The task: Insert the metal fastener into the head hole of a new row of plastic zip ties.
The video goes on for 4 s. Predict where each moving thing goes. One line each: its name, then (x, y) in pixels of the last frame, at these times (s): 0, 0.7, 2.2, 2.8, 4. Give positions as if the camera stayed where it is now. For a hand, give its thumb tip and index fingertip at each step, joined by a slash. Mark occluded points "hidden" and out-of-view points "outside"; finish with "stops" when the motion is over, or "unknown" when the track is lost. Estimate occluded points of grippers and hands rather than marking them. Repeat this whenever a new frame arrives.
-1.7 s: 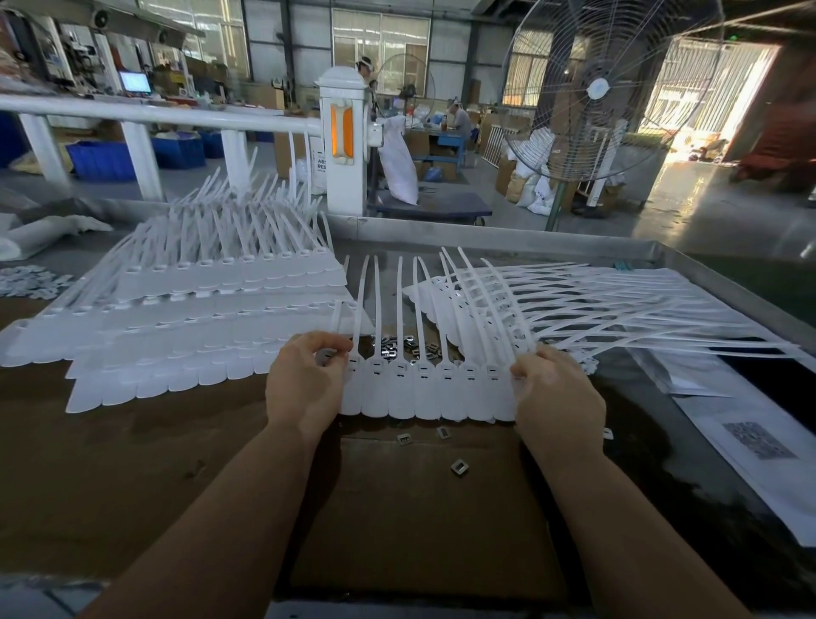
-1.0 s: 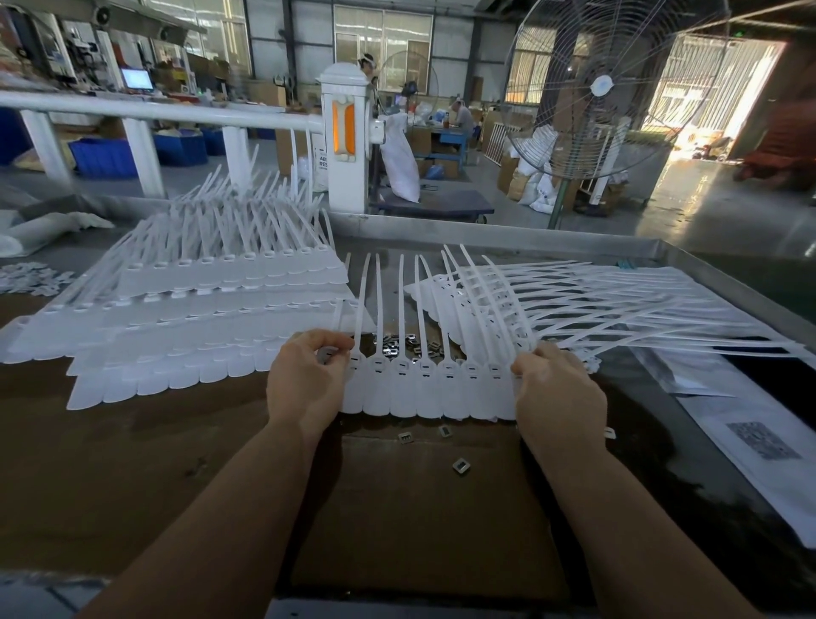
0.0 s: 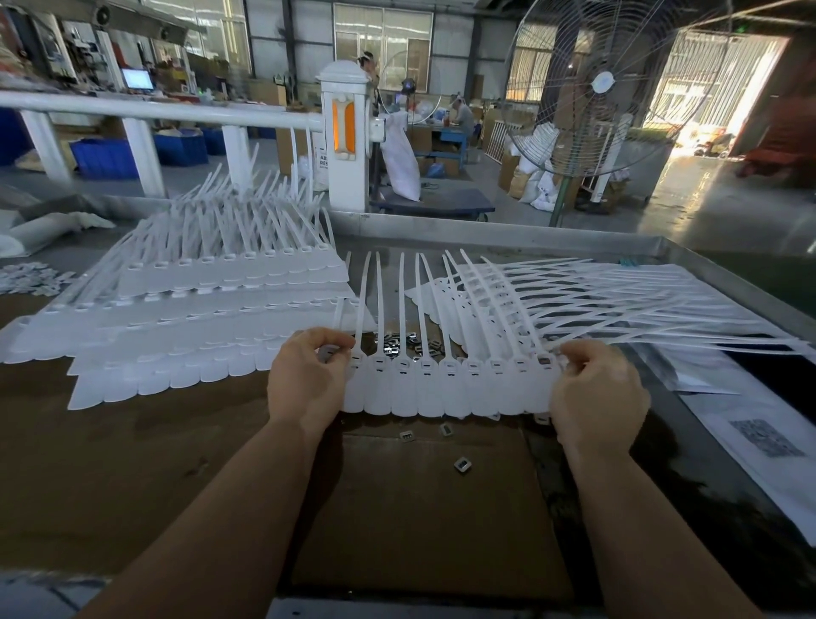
right hand: (581, 367)/(564, 342) (574, 378)/(559, 366) (582, 366)/(579, 350) (586, 352)/(570, 339) (555, 347)/(546, 340)

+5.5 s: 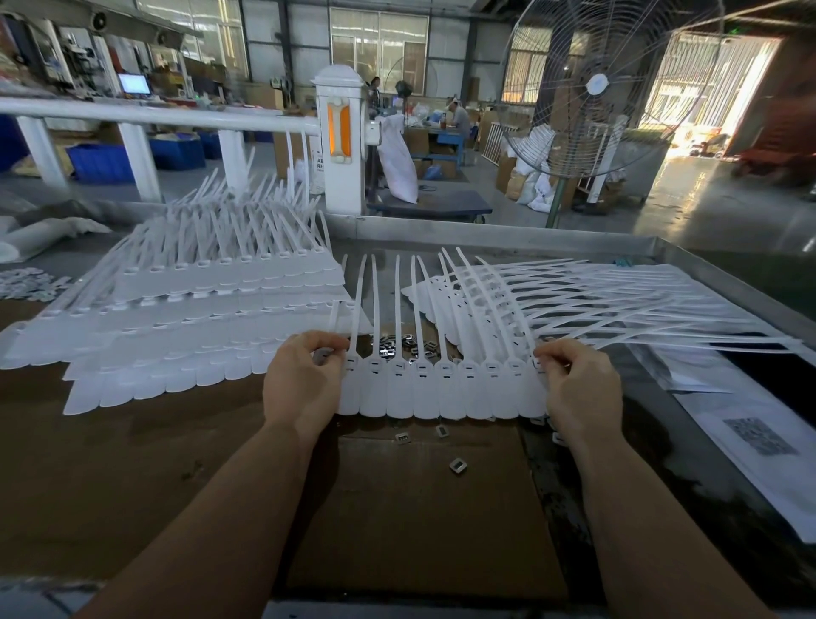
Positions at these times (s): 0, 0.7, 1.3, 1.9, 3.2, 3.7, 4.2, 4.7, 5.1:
left hand: (335, 344)/(347, 339) (338, 345)/(350, 340) (336, 343)/(348, 338) (337, 341)/(348, 338) (333, 346)/(344, 339) (334, 343)/(345, 335) (334, 338)/(341, 325) stops
right hand: (548, 352)/(536, 347) (546, 354)/(536, 350) (544, 357)/(536, 354) (542, 354)/(538, 350) (582, 344)/(557, 335) (570, 333)/(563, 323) (539, 336)/(539, 339) (524, 345)/(536, 334) (536, 343)/(546, 330)

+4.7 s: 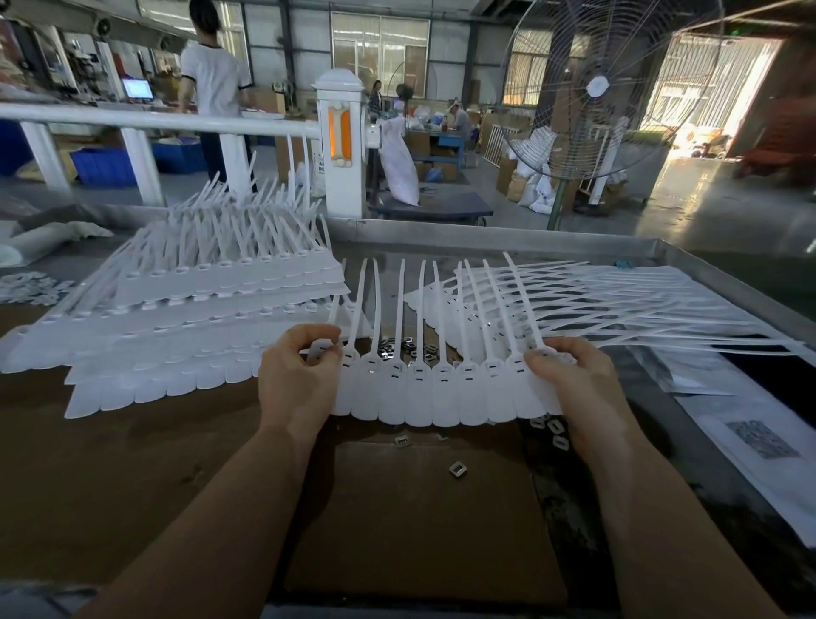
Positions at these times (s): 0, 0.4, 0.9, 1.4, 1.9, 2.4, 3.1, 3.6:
row of white plastic zip ties: (432, 379) (439, 372) (445, 360) (466, 340) (503, 322) (513, 325) (501, 322) (494, 322)
right hand: (522, 349)/(534, 337) (534, 347)/(544, 333) (548, 333)/(563, 323) (569, 330)/(589, 317) (607, 327)/(630, 322) (621, 347)/(646, 351) (585, 341)/(563, 353) (577, 337)/(599, 313)

